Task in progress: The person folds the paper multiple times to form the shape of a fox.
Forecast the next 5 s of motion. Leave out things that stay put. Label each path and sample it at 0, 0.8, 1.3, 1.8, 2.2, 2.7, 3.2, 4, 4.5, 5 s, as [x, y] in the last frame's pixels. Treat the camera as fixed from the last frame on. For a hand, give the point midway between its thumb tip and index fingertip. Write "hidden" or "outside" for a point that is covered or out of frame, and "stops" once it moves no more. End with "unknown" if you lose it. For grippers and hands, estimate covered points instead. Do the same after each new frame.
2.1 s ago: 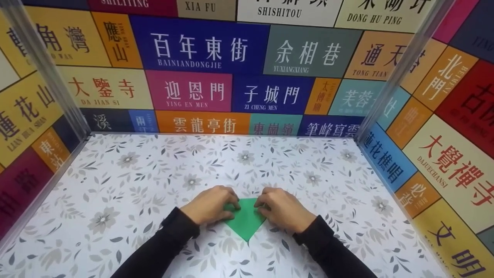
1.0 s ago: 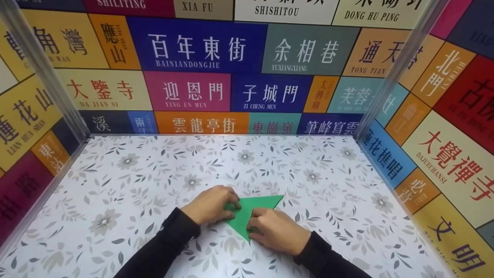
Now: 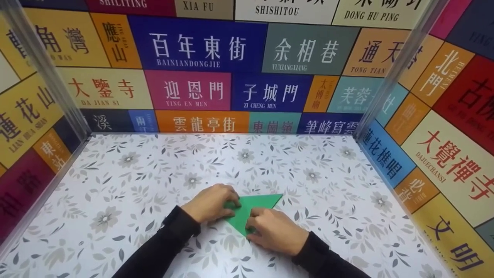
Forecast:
right hand: [253, 231] [253, 230] [252, 228] [252, 222] [251, 219] [249, 216] [251, 209] [248, 201] [248, 198] [248, 194]

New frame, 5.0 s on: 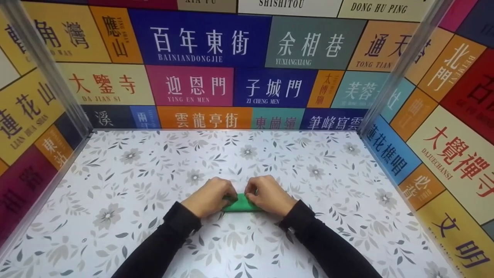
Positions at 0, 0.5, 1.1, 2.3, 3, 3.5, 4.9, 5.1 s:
left hand: [238, 197] [238, 196] [238, 196] [239, 196] [243, 194] [248, 201] [242, 206] [241, 207]

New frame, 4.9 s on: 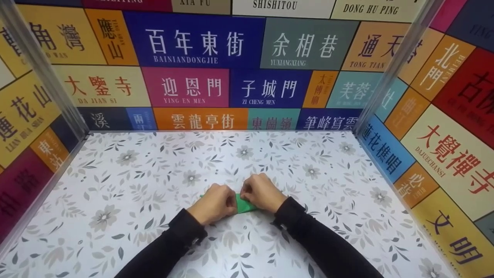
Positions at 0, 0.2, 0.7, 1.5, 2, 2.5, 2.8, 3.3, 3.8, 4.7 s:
left hand: [238, 206] [237, 206] [234, 207] [228, 209] [238, 204] stops
right hand: [246, 192] [246, 192] [247, 191] [246, 192] [246, 191] [247, 191] [246, 192] [248, 189] [247, 205] [246, 206]

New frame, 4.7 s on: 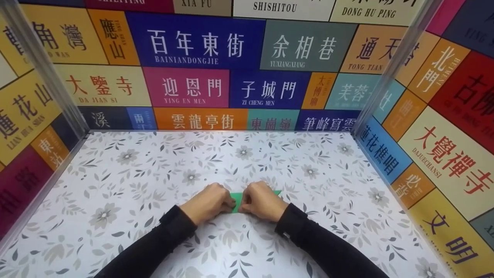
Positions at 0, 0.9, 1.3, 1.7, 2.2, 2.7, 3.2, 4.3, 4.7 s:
right hand: [246, 205] [252, 205] [258, 204] [264, 204] [270, 203] [271, 203] [271, 203] [274, 192] [274, 190]

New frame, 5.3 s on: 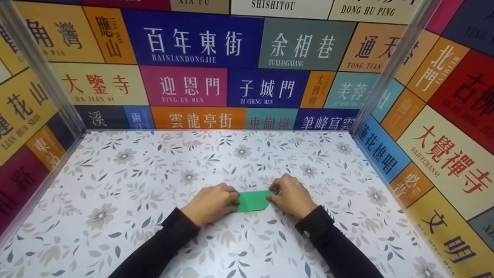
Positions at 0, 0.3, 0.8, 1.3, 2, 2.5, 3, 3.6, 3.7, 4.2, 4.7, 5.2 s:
right hand: [273, 190] [276, 187] [272, 189] [267, 197] [260, 206] [255, 212] [253, 214] stops

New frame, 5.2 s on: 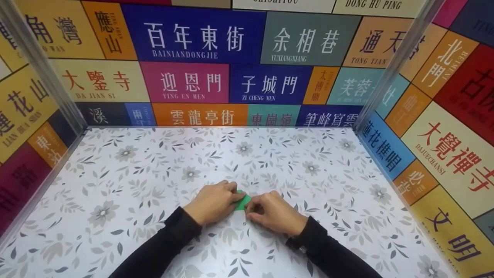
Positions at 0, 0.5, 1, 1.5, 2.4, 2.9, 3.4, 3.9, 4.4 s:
left hand: [248, 195] [248, 195] [247, 194] [248, 196] [245, 196] [245, 193] [249, 186] stops
right hand: [251, 212] [261, 197] [259, 203] stops

